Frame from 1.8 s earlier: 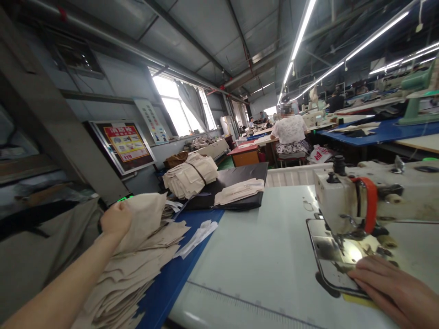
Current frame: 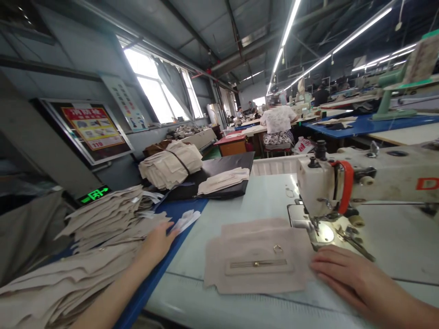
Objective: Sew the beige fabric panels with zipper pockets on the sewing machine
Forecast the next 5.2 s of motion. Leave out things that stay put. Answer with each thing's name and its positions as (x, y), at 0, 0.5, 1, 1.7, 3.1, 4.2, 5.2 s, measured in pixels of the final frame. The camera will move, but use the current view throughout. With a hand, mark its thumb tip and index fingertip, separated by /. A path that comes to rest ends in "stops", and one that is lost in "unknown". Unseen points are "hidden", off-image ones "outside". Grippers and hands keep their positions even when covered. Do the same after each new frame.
beige fabric panel with zipper pocket: (259, 257) (259, 257) (259, 257) (259, 257) (258, 238) (262, 238) (273, 225)
small white label: hidden (171, 234) (165, 226) (292, 243) (306, 242) (305, 239) (316, 228)
right hand: (324, 275)/(308, 271) (321, 276)/(308, 271) (322, 279)/(306, 274) (317, 285)/(306, 275) (315, 275)/(311, 270) (314, 253)/(313, 250) (323, 236)/(322, 239)

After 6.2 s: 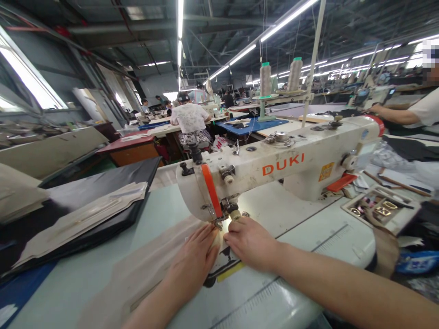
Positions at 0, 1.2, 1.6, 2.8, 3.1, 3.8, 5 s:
beige fabric panel with zipper pocket: (155, 271) outside (90, 216) (87, 219) stops
left hand: (216, 242)/(220, 228) outside (105, 224)/(98, 218) unknown
right hand: (228, 242)/(231, 245) (224, 266)/(223, 275) (226, 266)/(225, 273) (226, 270)/(222, 273) (225, 269)/(223, 272) (225, 258)/(226, 268) (219, 307)/(212, 312)

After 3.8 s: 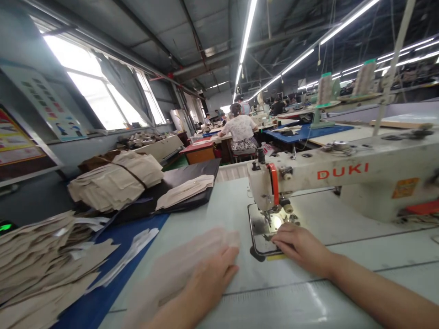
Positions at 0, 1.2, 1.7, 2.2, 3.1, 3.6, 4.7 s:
beige fabric panel with zipper pocket: (184, 274) (210, 270) (216, 263) (216, 263) (216, 263) (216, 263) (216, 251)
small white label: hidden hidden hidden (115, 271) hidden hidden (263, 243)
left hand: (229, 269)/(237, 265) (257, 266)/(257, 243) (161, 253)/(165, 244) (109, 273)/(116, 276) (215, 249)/(222, 248) unknown
right hand: (275, 240)/(274, 250) (269, 272)/(263, 275) (271, 264)/(262, 267) (270, 265)/(261, 264) (269, 268)/(263, 270) (273, 274)/(272, 276) (273, 275)/(274, 275)

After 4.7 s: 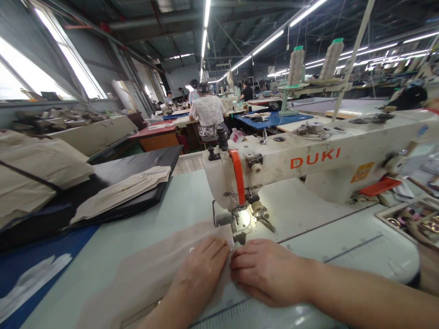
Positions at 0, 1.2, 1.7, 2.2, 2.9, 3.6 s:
beige fabric panel with zipper pocket: (159, 281) (161, 279) (172, 252) (174, 274) (176, 252) (178, 247)
small white label: (229, 249) (229, 244) (236, 222) (233, 240) (237, 223) hidden
left hand: (219, 255)/(230, 254) (223, 268)/(230, 247) (231, 240)/(238, 225) (228, 273)/(238, 250) (231, 242)/(241, 226) (231, 239)/(240, 224)
right hand: (239, 289)/(241, 287) (237, 254)/(239, 252) (240, 231)/(240, 230) (237, 243)/(239, 242) (243, 231)/(244, 234) (243, 231)/(245, 233)

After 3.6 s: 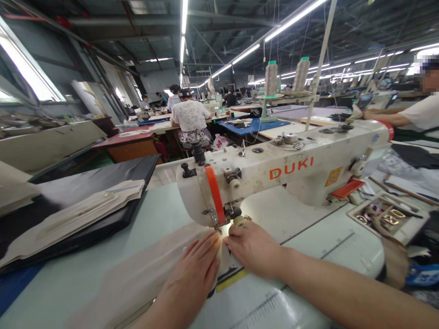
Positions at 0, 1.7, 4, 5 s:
beige fabric panel with zipper pocket: (151, 281) hidden (79, 220) (79, 220)
right hand: (229, 247)/(230, 249) (228, 268)/(228, 276) (228, 274)/(225, 274) (224, 277)/(222, 279)

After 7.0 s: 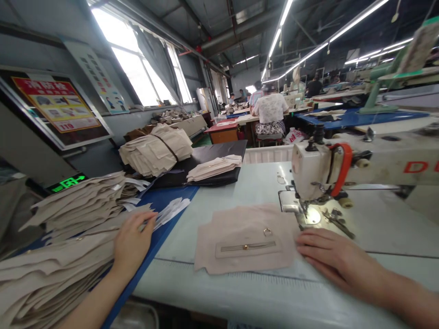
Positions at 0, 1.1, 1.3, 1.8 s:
small white label: (154, 220) (157, 208) (193, 213) (284, 223)
left hand: (154, 216)/(158, 218) (158, 208)/(160, 212) (209, 215)/(213, 214) (273, 224)/(280, 230)

